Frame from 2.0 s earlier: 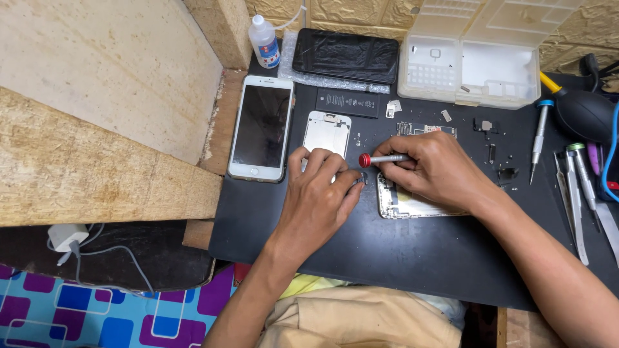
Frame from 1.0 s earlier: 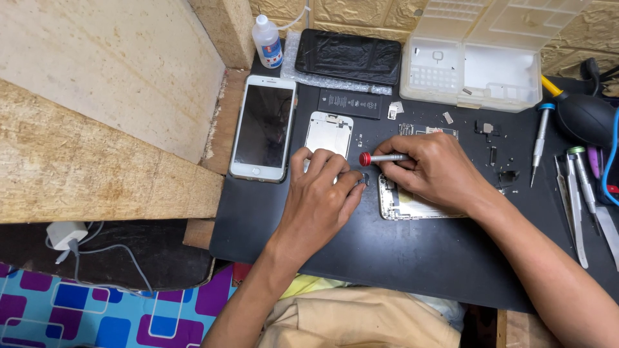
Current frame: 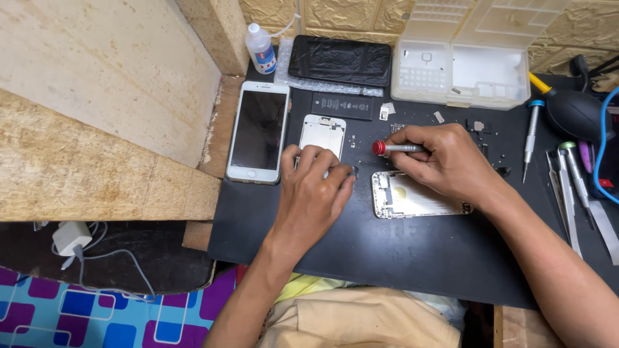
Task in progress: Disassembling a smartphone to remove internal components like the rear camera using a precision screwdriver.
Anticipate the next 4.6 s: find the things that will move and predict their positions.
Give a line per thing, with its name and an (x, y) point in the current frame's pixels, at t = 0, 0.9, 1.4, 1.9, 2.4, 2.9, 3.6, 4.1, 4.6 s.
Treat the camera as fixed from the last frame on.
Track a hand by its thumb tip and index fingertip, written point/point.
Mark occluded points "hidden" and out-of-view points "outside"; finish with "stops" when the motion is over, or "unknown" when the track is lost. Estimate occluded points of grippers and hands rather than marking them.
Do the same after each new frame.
red-capped precision screwdriver: (404, 148) (375, 161) (377, 173) (448, 123) (474, 143) (423, 186) (506, 156) (419, 185) (418, 175)
left hand: (352, 177)/(349, 173) (349, 173)/(345, 167) (346, 174)/(342, 169) (367, 189)/(361, 184) (393, 220)/(373, 193) (388, 213)/(376, 189) stops
right hand: (400, 154)/(389, 149) (377, 167)/(369, 156) (372, 173)/(370, 167) (423, 139)/(420, 125) (476, 149)/(458, 158) (421, 192)/(401, 182) (485, 167)/(477, 161) (415, 189)/(406, 175) (412, 179)/(401, 169)

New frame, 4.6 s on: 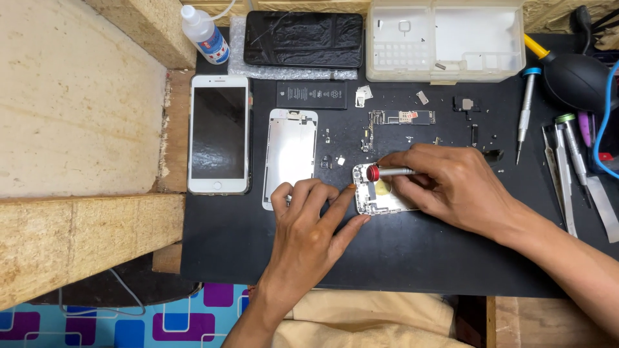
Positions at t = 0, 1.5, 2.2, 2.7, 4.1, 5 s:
red-capped precision screwdriver: (399, 172) (440, 173) (504, 182) (507, 178) (468, 178) (423, 161)
right hand: (393, 177)/(380, 166) (420, 213)/(418, 157) (490, 192)/(476, 173) (491, 186)/(487, 172) (439, 217)/(441, 152) (408, 175)/(447, 145)

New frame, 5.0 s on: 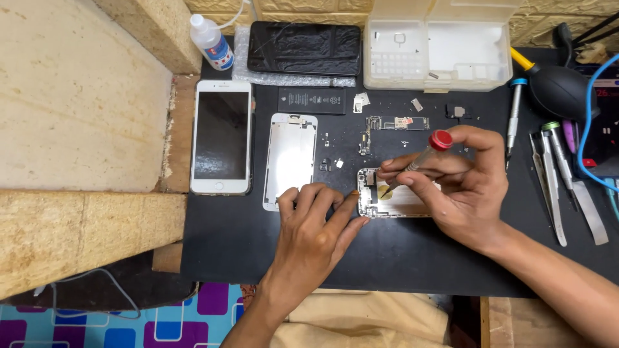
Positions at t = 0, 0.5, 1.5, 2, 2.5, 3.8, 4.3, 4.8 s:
red-capped precision screwdriver: (418, 162) (401, 169) (391, 161) (397, 165) (400, 166) (391, 169) stops
right hand: (404, 176)/(441, 147) (389, 180)/(429, 155) (380, 173)/(415, 143) (385, 172)/(418, 137) (386, 173)/(421, 138) (389, 180)/(413, 153) (376, 182)/(413, 154) (380, 179)/(415, 148)

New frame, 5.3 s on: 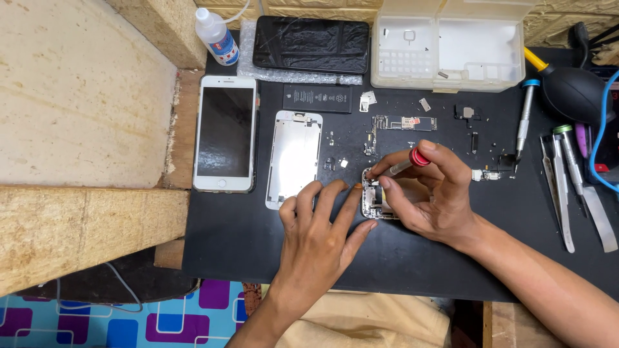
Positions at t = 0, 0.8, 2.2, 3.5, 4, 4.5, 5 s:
red-capped precision screwdriver: (399, 167) (419, 157) (439, 130) (427, 142) (428, 144) (401, 168) (381, 185)
left hand: (374, 222)/(357, 191) (373, 195)/(370, 188) (343, 188)/(353, 173) (380, 220)/(373, 201) (379, 220)/(376, 201) (380, 219)/(374, 202) (378, 219)/(371, 204)
right hand: (385, 183)/(420, 151) (394, 178)/(451, 131) (421, 147)/(469, 87) (415, 156)/(422, 143) (414, 157)/(424, 140) (384, 181)/(381, 173) (373, 191)/(366, 177)

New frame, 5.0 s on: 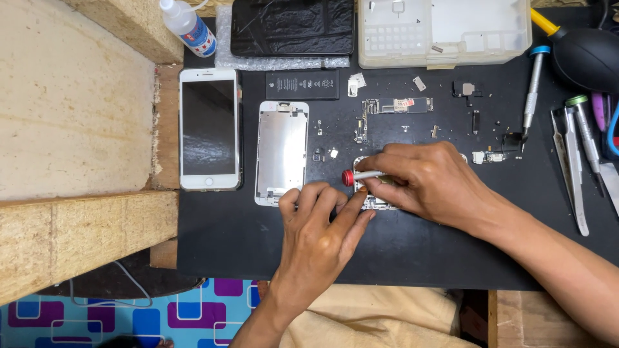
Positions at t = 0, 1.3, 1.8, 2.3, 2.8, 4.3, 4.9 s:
red-capped precision screwdriver: (373, 174) (372, 175) (390, 155) (352, 151) (394, 143) (393, 164) (379, 175)
left hand: (371, 210)/(363, 195) (367, 212)/(361, 198) (364, 213)/(358, 202) (364, 214)/(357, 203) (366, 213)/(347, 191) stops
right hand: (365, 181)/(358, 167) (367, 181)/(361, 171) (367, 174)/(365, 178) (336, 165)/(352, 177) (372, 158)/(367, 161) (374, 176)/(374, 175) (374, 183)/(355, 175)

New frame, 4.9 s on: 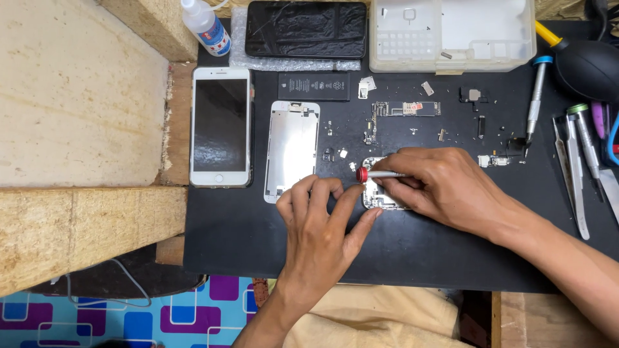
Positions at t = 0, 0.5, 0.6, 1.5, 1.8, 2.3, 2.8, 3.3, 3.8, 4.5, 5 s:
red-capped precision screwdriver: (389, 174) (424, 159) (435, 165) (425, 187) (392, 197) (388, 191) (392, 188) (388, 201) (388, 198) (394, 182) (402, 186)
left hand: (378, 208)/(361, 191) (378, 209)/(358, 193) (377, 209)/(356, 193) (376, 210)/(362, 193) (373, 210)/(360, 193) (375, 211)/(359, 191) (375, 210)/(359, 192) (372, 209)/(359, 193) (376, 211)/(362, 191) (386, 216)/(367, 201) (387, 215)/(373, 197)
right hand: (384, 182)/(365, 174) (410, 178)/(403, 151) (418, 205)/(412, 149) (406, 203)/(395, 174) (395, 200)/(373, 190) (382, 202)/(376, 191) (383, 201)/(382, 185) (384, 200)/(382, 188) (384, 199)/(385, 183) (391, 186)/(389, 174) (392, 198)/(384, 178)

